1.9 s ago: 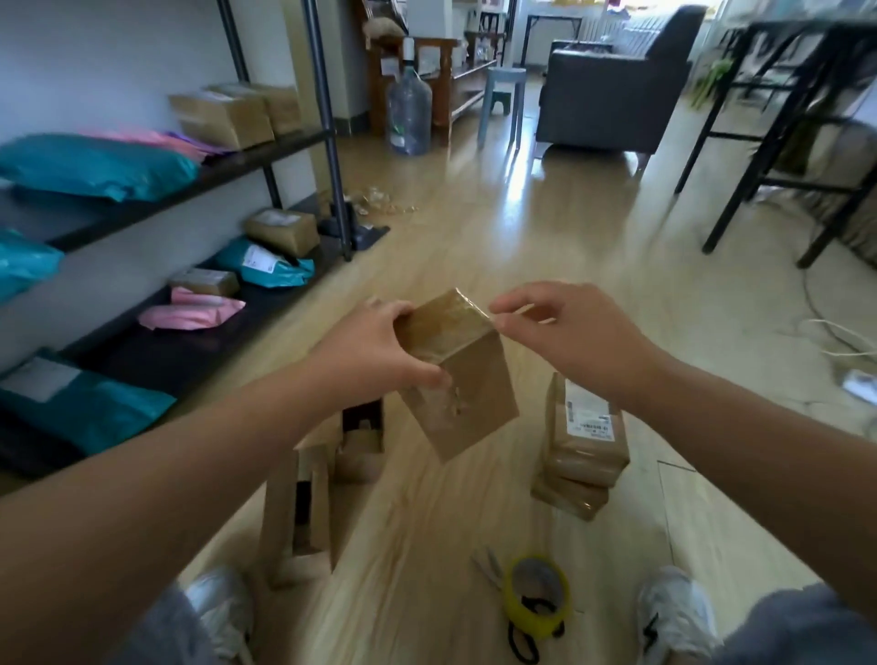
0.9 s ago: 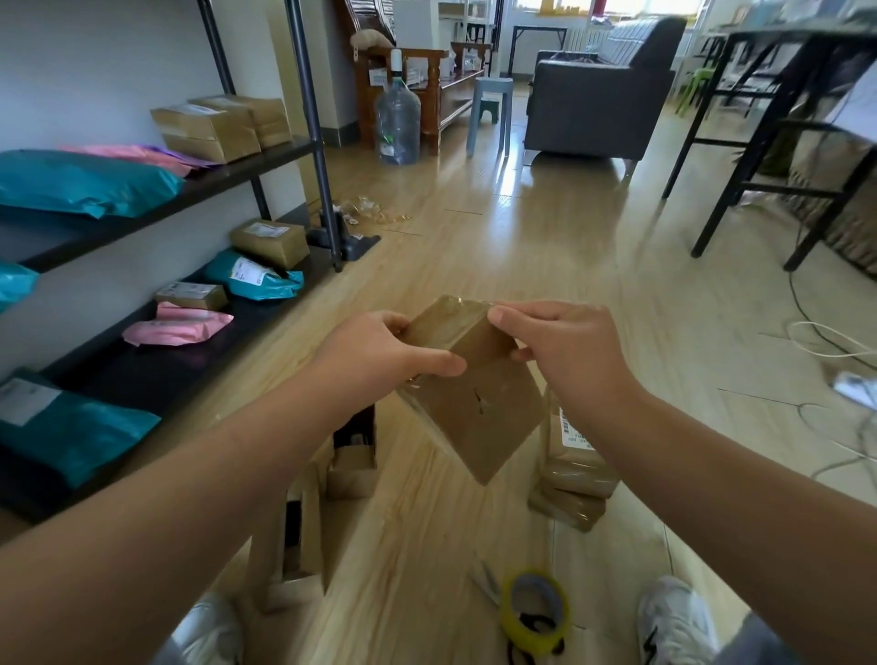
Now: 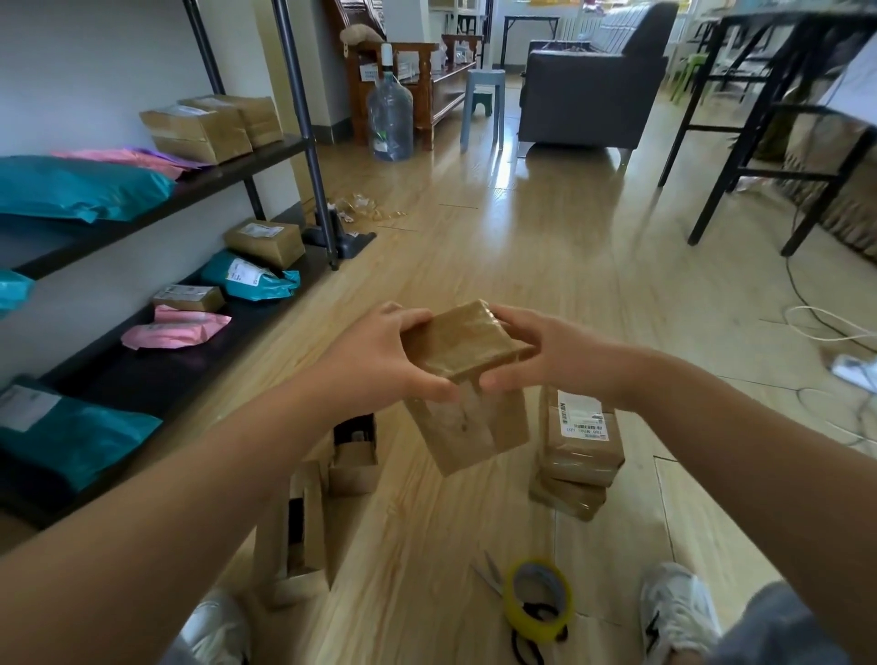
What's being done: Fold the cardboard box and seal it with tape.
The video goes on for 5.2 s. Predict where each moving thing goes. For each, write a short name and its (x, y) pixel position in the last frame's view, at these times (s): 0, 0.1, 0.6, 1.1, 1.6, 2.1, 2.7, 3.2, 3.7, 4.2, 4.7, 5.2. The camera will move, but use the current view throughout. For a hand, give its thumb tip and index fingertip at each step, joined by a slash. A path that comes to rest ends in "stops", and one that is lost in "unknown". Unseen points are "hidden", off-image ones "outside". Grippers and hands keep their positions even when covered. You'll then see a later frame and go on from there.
small taped cardboard box with yellowish label: (466, 387) (465, 380) (461, 359) (467, 358) (436, 357) (458, 324) (447, 347) (447, 371) (451, 374) (474, 362) (482, 338) (468, 364)
left hand: (464, 392)/(438, 308) (463, 391)/(442, 301) (424, 297)/(430, 293) (431, 331)/(438, 345) (409, 330)/(410, 349) (439, 335)/(431, 323) (442, 401)/(435, 371) (413, 323)/(383, 349) (456, 375)/(396, 349) (482, 411)/(431, 332) (444, 352)/(433, 355) (468, 398)/(414, 338)
right hand: (477, 386)/(461, 314) (481, 394)/(461, 310) (495, 354)/(485, 304) (484, 391)/(496, 296) (478, 421)/(487, 309) (485, 345)/(477, 342) (478, 402)/(501, 343) (483, 436)/(485, 334) (502, 410)/(516, 332) (516, 350)/(504, 387) (507, 365)/(506, 327) (489, 361)/(499, 356)

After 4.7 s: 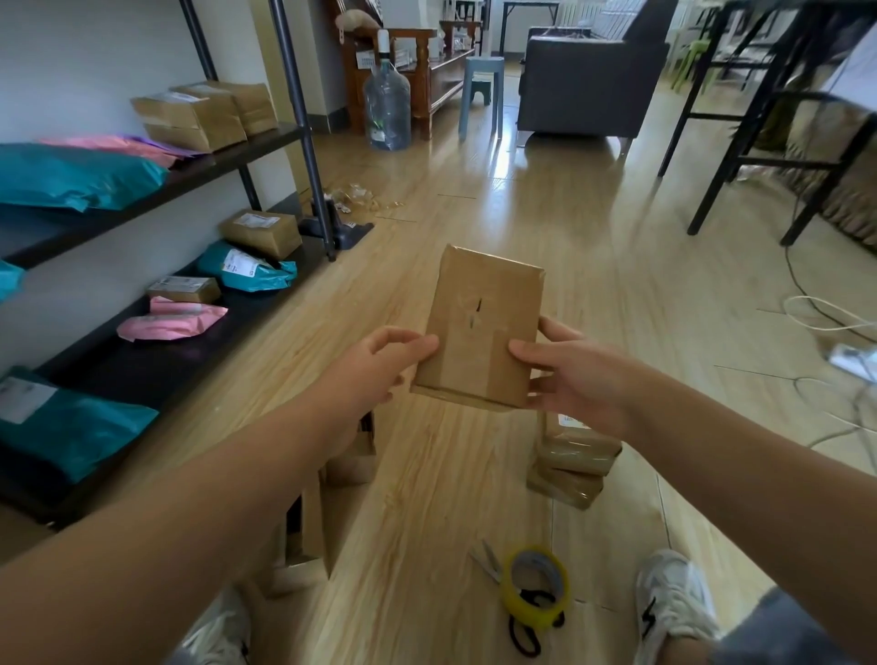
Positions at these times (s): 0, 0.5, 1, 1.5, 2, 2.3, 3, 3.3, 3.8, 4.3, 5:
small taped cardboard box with yellowish label: (480, 326) (465, 352) (473, 359) (471, 391) (487, 404) (498, 420) stops
cardboard box with long flaps and white label: (299, 542) (299, 542) (299, 542) (299, 542) (299, 542) (299, 542) (299, 542) (299, 542) (150, 514) (212, 540) (343, 580)
left hand: (441, 340)/(431, 343) (466, 386)/(411, 326) (452, 369)/(435, 342) (456, 400)/(443, 393) (467, 418)/(461, 415) (474, 432)/(470, 427) (374, 489)/(384, 479) (294, 505)/(309, 488) (288, 542)/(271, 520) (330, 575)/(283, 545) (383, 598)/(365, 575)
right hand: (505, 353)/(504, 315) (486, 349)/(497, 344) (501, 335)/(493, 354) (489, 378)/(490, 396) (499, 418)/(501, 416) (505, 438)/(517, 429) (456, 474)/(452, 460) (379, 499)/(378, 492) (296, 510)/(321, 512) (360, 544)/(356, 554) (419, 599)/(412, 581)

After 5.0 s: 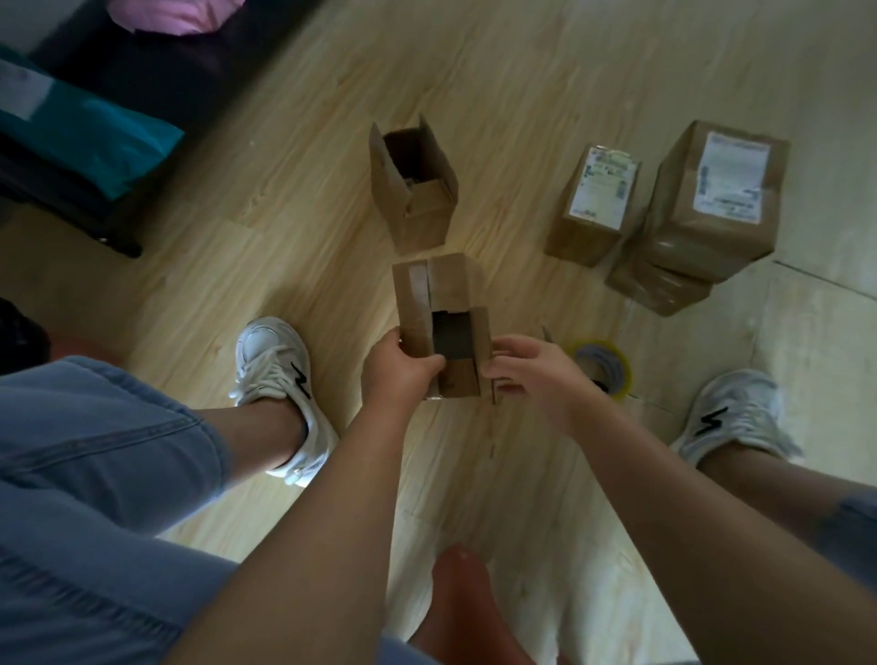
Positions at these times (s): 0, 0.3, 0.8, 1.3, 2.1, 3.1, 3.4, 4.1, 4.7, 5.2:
cardboard box with long flaps and white label: (443, 325) (452, 319) (481, 320) (497, 324) (488, 339) (480, 338) (467, 331) (473, 333) (466, 339) (467, 326)
left hand: (440, 358)/(423, 336) (438, 353)/(422, 321) (424, 319)/(426, 322) (466, 323)/(446, 325) (432, 342)/(444, 322) (432, 298)/(435, 300) (443, 317)/(448, 329) (428, 335)/(433, 325) (459, 337)/(432, 331) (468, 327)/(442, 302)
right hand: (481, 366)/(475, 349) (496, 376)/(478, 354) (555, 351)/(544, 349) (539, 362)/(525, 367) (530, 316)/(515, 347) (538, 299)/(527, 310) (527, 325)/(514, 304) (513, 338)/(503, 326) (493, 375)/(496, 323) (524, 356)/(505, 300)

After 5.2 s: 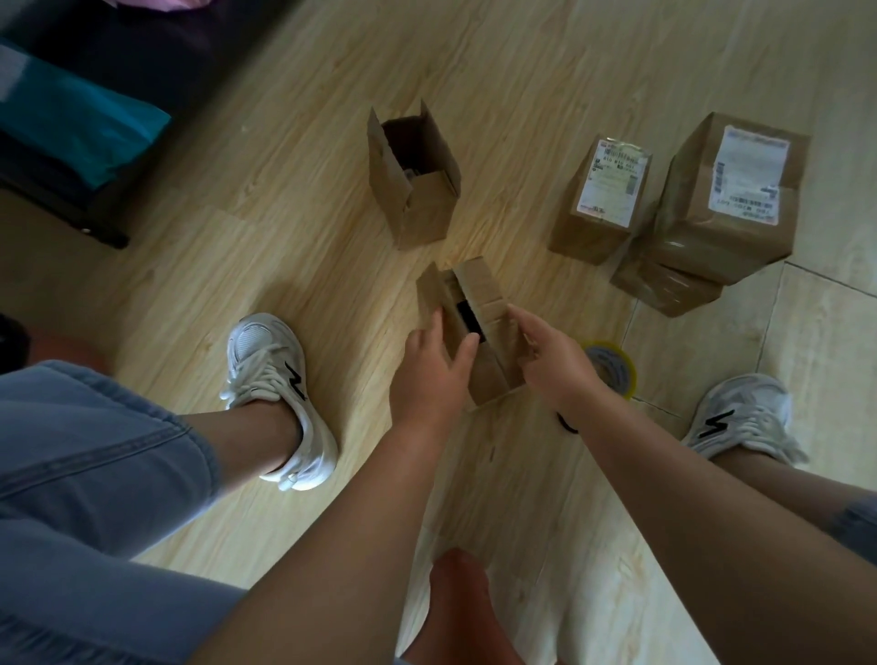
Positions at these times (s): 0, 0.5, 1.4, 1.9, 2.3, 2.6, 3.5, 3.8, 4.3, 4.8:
yellow roll of packing tape: (607, 370) (607, 370) (599, 370) (622, 301) (599, 267) (572, 284) (541, 347) (536, 353) (550, 379) (509, 349)
left hand: (471, 330)/(443, 302) (467, 348)/(447, 309) (486, 350)/(450, 338) (487, 314)/(471, 286) (528, 229)/(506, 188) (512, 232)/(501, 214) (467, 222)/(480, 248) (461, 236)/(473, 259) (403, 252)/(413, 265) (381, 278)/(386, 287)
right hand: (528, 359)/(509, 300) (532, 336)/(521, 308) (603, 406)/(587, 400) (623, 313)/(613, 290) (583, 266)/(559, 249) (563, 273)/(536, 257) (505, 341)/(502, 301) (492, 336)/(517, 323) (528, 308)/(560, 342) (490, 321)/(523, 331)

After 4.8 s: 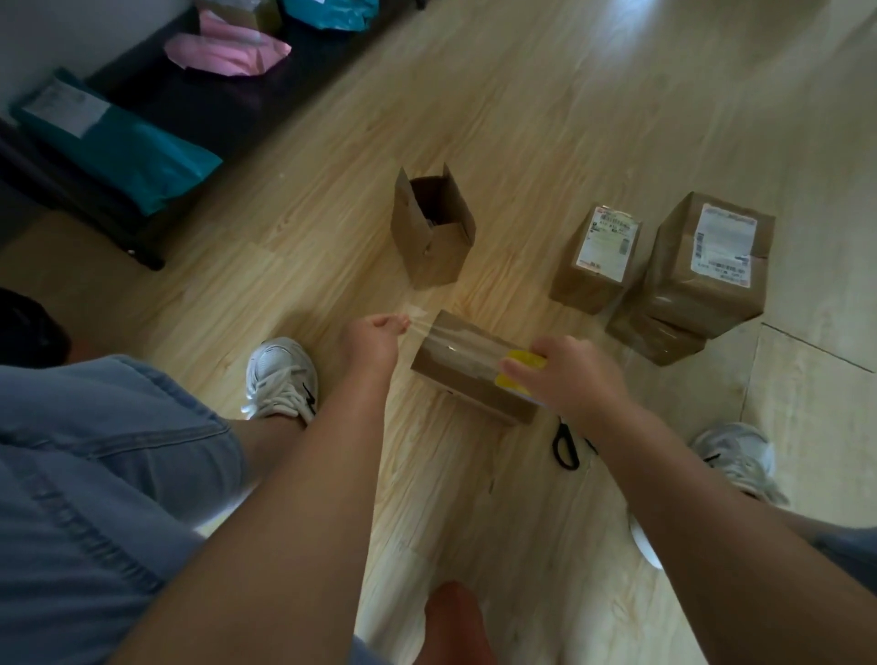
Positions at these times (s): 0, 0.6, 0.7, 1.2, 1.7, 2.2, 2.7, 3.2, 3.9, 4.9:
cardboard box with long flaps and white label: (474, 366) (474, 366) (474, 366) (473, 361) (474, 360) (474, 364) (482, 367) (494, 362) (499, 362) (499, 356)
yellow roll of packing tape: (522, 372) (508, 363) (508, 362) (508, 359) (509, 358) (504, 357) (529, 367) (558, 380) (582, 386) (570, 389)
left hand: (402, 310)/(406, 319) (404, 324)/(407, 329) (406, 329)/(411, 334) (418, 331)/(428, 340) (413, 339)/(413, 330) (420, 370)/(461, 301) (418, 367)/(459, 303) (423, 362)/(459, 301) (429, 359)/(460, 300) (469, 382)/(477, 319)
right hand: (500, 353)/(529, 364) (488, 342)/(516, 352) (486, 342)/(514, 349) (488, 339)/(516, 353) (491, 341)/(517, 351) (486, 342)/(513, 343) (507, 344)/(540, 377) (536, 352)/(570, 383) (564, 351)/(590, 380) (558, 363)/(580, 381)

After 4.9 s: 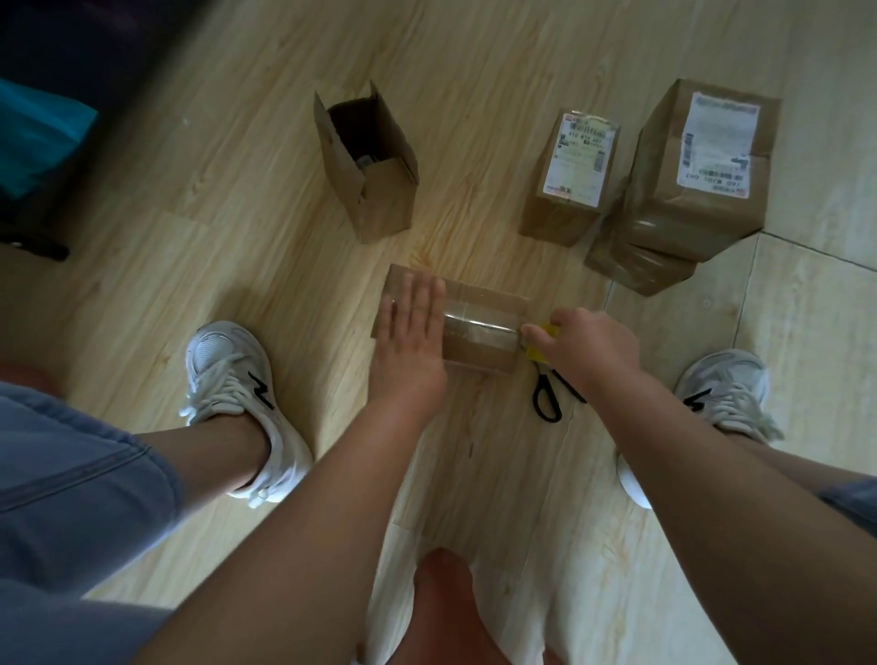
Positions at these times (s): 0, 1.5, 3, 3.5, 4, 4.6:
cardboard box with long flaps and white label: (454, 321) (439, 301) (465, 322) (461, 322) (440, 331) (431, 321)
yellow roll of packing tape: (543, 343) (527, 366) (585, 325) (553, 327) (524, 334) (517, 343)
left hand: (430, 349)/(426, 278) (467, 354)/(506, 275) (434, 369)/(428, 264) (428, 381)/(419, 265) (472, 364)/(451, 271) (479, 360)/(479, 259)
right hand: (527, 316)/(554, 332) (511, 332)/(532, 338) (542, 305)/(587, 307) (516, 310)/(563, 325) (483, 310)/(535, 325) (484, 324)/(531, 342)

